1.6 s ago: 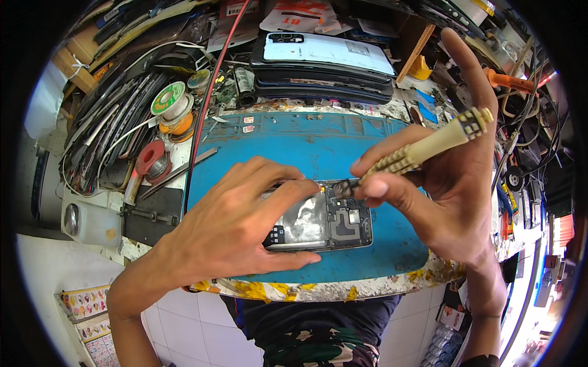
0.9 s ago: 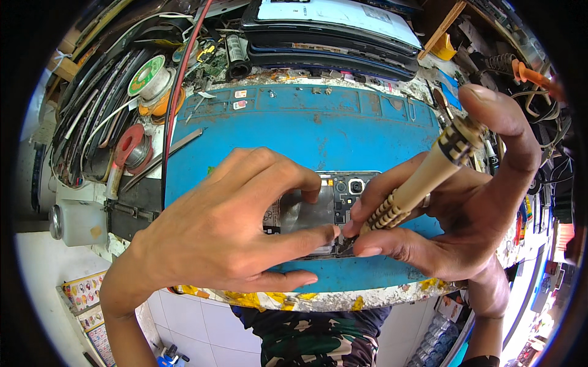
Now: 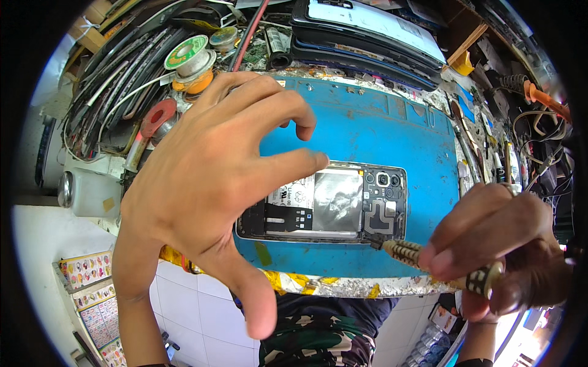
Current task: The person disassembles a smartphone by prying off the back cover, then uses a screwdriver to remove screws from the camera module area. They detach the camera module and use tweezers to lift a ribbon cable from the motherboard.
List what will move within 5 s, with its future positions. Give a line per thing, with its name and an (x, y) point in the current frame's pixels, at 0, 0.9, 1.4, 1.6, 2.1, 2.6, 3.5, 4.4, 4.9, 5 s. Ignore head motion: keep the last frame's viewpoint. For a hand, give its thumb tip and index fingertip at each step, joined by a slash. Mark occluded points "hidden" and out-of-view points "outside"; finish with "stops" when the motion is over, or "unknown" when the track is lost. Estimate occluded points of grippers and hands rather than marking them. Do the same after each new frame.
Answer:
cream-handled precision screwdriver: (434, 261) (435, 247) (433, 234) (467, 225) (459, 239) (429, 243) (441, 194) (438, 146) (451, 182) (450, 181)
left hand: (263, 339)/(306, 156) (251, 352)/(335, 216) (281, 312)/(348, 217) (289, 304)/(353, 216) (327, 271)/(346, 222) (344, 243)/(358, 218) (346, 246)/(357, 217) (325, 198)/(333, 176) (331, 195)/(326, 177) (330, 195)/(325, 177)
right hand: (433, 339)/(468, 262) (451, 309)/(456, 277) (457, 297)/(479, 222) (450, 296)/(463, 243) (452, 298)/(449, 229) (439, 285)/(445, 245) (403, 235)/(468, 103) (418, 170)/(492, 73) (458, 213)/(499, 142) (466, 188)/(490, 122)

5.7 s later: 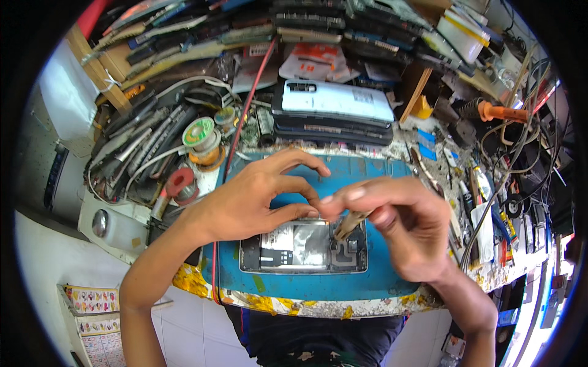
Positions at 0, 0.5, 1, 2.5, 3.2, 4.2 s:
cream-handled precision screwdriver: (350, 223) (349, 234) (350, 224) (357, 214) (394, 196) (370, 222)
left hand: (310, 217)/(311, 206) (337, 107)/(336, 103) (327, 107)/(333, 102) (321, 257)/(329, 220) (321, 250)/(317, 236) (324, 248)/(324, 235)
right hand: (362, 234)/(353, 206) (356, 226)/(345, 214) (349, 231)/(336, 201) (358, 246)/(392, 154) (374, 215)/(438, 113) (385, 242)/(400, 182)

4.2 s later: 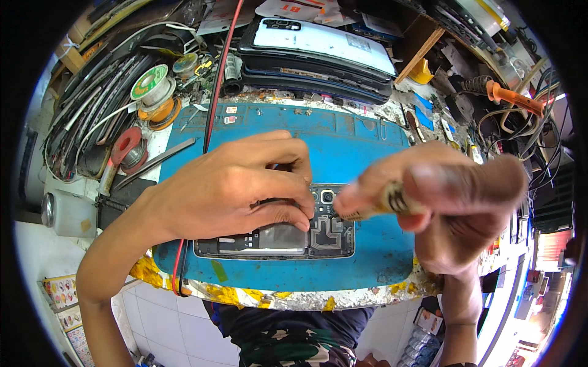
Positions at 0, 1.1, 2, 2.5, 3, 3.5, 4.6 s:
cream-handled precision screwdriver: (381, 204) (389, 177) (397, 175) (397, 187) (381, 169) (396, 166) (396, 181)
left hand: (301, 227)/(302, 210) (300, 207)/(312, 194) (297, 216)/(314, 191) (295, 216)/(310, 191) (304, 217)/(308, 196) (308, 223)/(310, 200) (291, 196)/(306, 181)
right hand: (399, 233)/(436, 146) (425, 178)/(410, 91) (415, 208)/(404, 90) (391, 234)/(409, 107) (361, 215)/(384, 94) (373, 199)/(447, 79) (360, 224)/(399, 126)

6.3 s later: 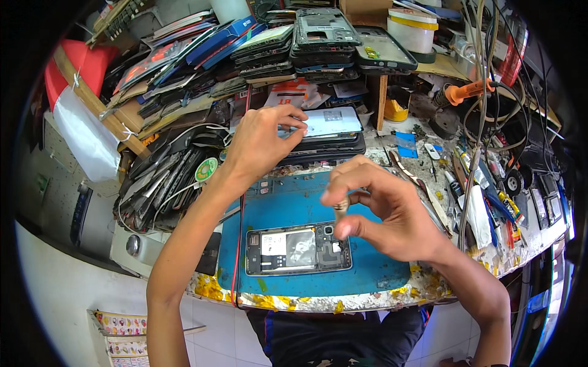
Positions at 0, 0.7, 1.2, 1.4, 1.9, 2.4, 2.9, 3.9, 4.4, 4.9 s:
cream-handled precision screwdriver: (341, 209) (338, 212) (331, 220) (331, 213) (334, 209) (336, 210) (351, 181) (334, 214) (334, 216) (337, 221)
left hand: (302, 131)/(299, 119) (303, 193)/(314, 155) (346, 248)/(352, 193) (346, 256)/(351, 188) (333, 269)/(339, 196) (327, 261)/(324, 212) (326, 260)/(327, 243) (323, 269)/(329, 256) (324, 268)/(327, 256) (319, 267)/(323, 256)
right hand: (337, 212)/(321, 193) (340, 226)/(317, 188) (345, 244)/(330, 203) (341, 227)/(334, 190) (350, 231)/(343, 162) (335, 222)/(326, 169) (330, 220)/(331, 142) (330, 238)/(318, 169) (334, 239)/(322, 175) (323, 274)/(328, 236)

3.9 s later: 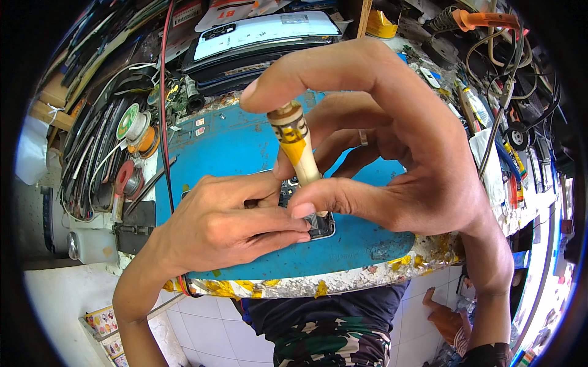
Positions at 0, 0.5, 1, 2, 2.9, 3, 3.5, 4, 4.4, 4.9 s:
cream-handled precision screwdriver: (304, 165) (306, 168) (313, 181) (334, 224) (337, 219) (314, 231) (338, 222) (356, 204) (312, 220) (314, 160)
left hand: (294, 238)/(299, 223) (294, 237)/(298, 222) (288, 238)/(291, 224) (282, 233)/(289, 220) (279, 230)/(285, 205) (273, 231)/(281, 206) (285, 220)/(285, 196) (275, 224)/(280, 211) (278, 227)/(288, 198) (292, 230)/(292, 210)
right hand: (301, 206)/(267, 80) (308, 207)/(275, 90) (296, 295)/(297, 204) (356, 238)/(327, 242) (344, 237)/(307, 205) (334, 246)/(301, 217) (336, 289)/(301, 228) (326, 282)/(267, 203) (317, 287)/(275, 186) (305, 202)/(314, 26)

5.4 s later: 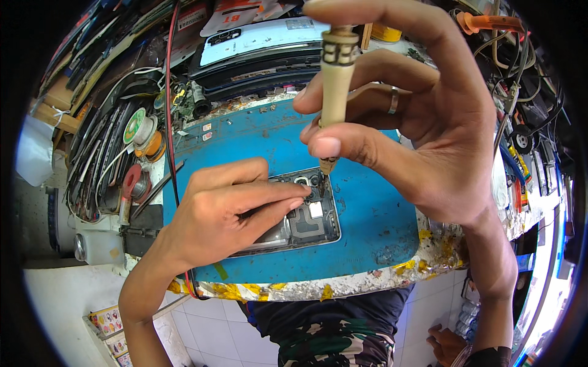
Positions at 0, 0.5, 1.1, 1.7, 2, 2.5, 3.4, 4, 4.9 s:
cream-handled precision screwdriver: (334, 101) (327, 108) (344, 154) (340, 130) (341, 128) (339, 134) (325, 142) (350, 80) (329, 93)
left hand: (289, 208)/(298, 190) (289, 216)/(298, 199) (283, 196)/(290, 178) (261, 40)/(259, 31) (257, 45)/(252, 37) (266, 76)/(268, 63) (331, 197)/(321, 95) (309, 188)/(309, 122) (286, 155)/(280, 116)
right hand: (316, 173)/(311, 33) (326, 167)/(313, 74) (352, 147)/(351, 111) (340, 123)/(319, 86) (342, 101)/(308, 66) (331, 120)/(301, 76) (362, 149)/(333, 22) (337, 138)/(341, 4) (338, 133)/(336, 27)

